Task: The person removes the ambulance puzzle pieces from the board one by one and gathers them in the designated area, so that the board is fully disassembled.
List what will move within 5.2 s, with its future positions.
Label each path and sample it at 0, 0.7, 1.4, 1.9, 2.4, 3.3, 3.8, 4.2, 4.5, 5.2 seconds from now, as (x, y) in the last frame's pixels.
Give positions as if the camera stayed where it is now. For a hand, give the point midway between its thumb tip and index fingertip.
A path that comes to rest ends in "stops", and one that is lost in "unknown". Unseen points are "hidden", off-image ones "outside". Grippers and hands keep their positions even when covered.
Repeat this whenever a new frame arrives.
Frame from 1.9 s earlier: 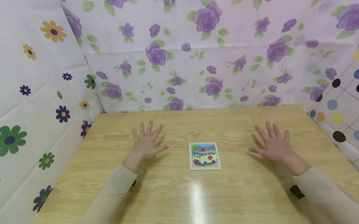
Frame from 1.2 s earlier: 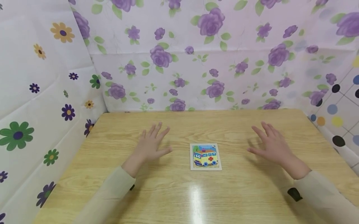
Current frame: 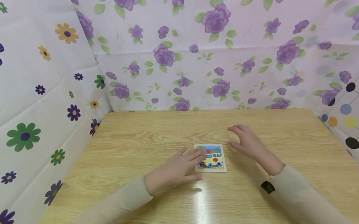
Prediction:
left hand: (202, 164) (208, 178) unknown
right hand: (225, 135) (207, 143) (197, 149) (197, 149) (197, 148) (198, 144) (197, 146) (196, 145) (196, 145) (200, 141)

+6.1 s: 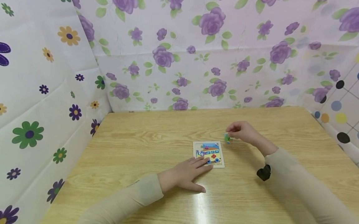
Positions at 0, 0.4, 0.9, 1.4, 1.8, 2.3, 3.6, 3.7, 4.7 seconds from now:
green tree puzzle piece: (227, 138) (232, 142) stops
right hand: (224, 133) (230, 136) (228, 136) (228, 137) (228, 136) (221, 135) (204, 146) (205, 146) (208, 143)

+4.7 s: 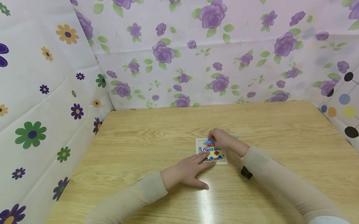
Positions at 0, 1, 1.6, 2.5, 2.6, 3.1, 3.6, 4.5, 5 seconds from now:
blue puzzle piece with red siren: (209, 143) (209, 142) (209, 142) (218, 135) (220, 134) (234, 134) (244, 135) (247, 138) (248, 140)
right hand: (210, 140) (207, 139) (207, 138) (215, 131) (217, 130) (231, 130) (240, 131) (243, 134) (244, 135)

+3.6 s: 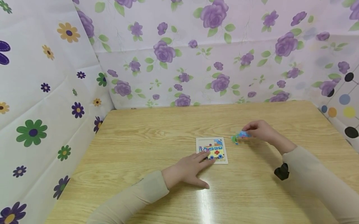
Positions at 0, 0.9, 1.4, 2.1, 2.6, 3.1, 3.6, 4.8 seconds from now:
right hand: (240, 131) (243, 134) (245, 135) (238, 131) (229, 133) (219, 136) (216, 140) (214, 139)

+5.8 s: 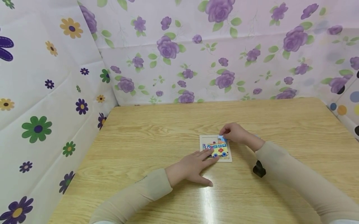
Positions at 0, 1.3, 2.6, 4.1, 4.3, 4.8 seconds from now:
blue sky corner puzzle piece: (222, 139) (227, 135) (263, 135) (269, 139) stops
right hand: (219, 135) (224, 130) (258, 129) (264, 133) stops

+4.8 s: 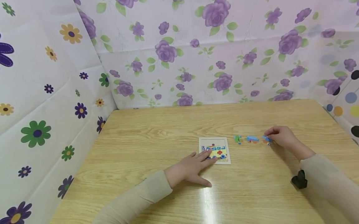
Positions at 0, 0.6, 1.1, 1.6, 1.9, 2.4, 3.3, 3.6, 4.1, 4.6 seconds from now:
yellow puzzle piece with ambulance windows: (222, 149) (222, 149) (222, 149) (222, 149) (222, 149) (222, 149) (222, 149) (222, 149) (223, 145) (232, 144)
right hand: (262, 135) (256, 131) (242, 134) (228, 139) (222, 142) (221, 145) (219, 144) (219, 142) (221, 139) (230, 138)

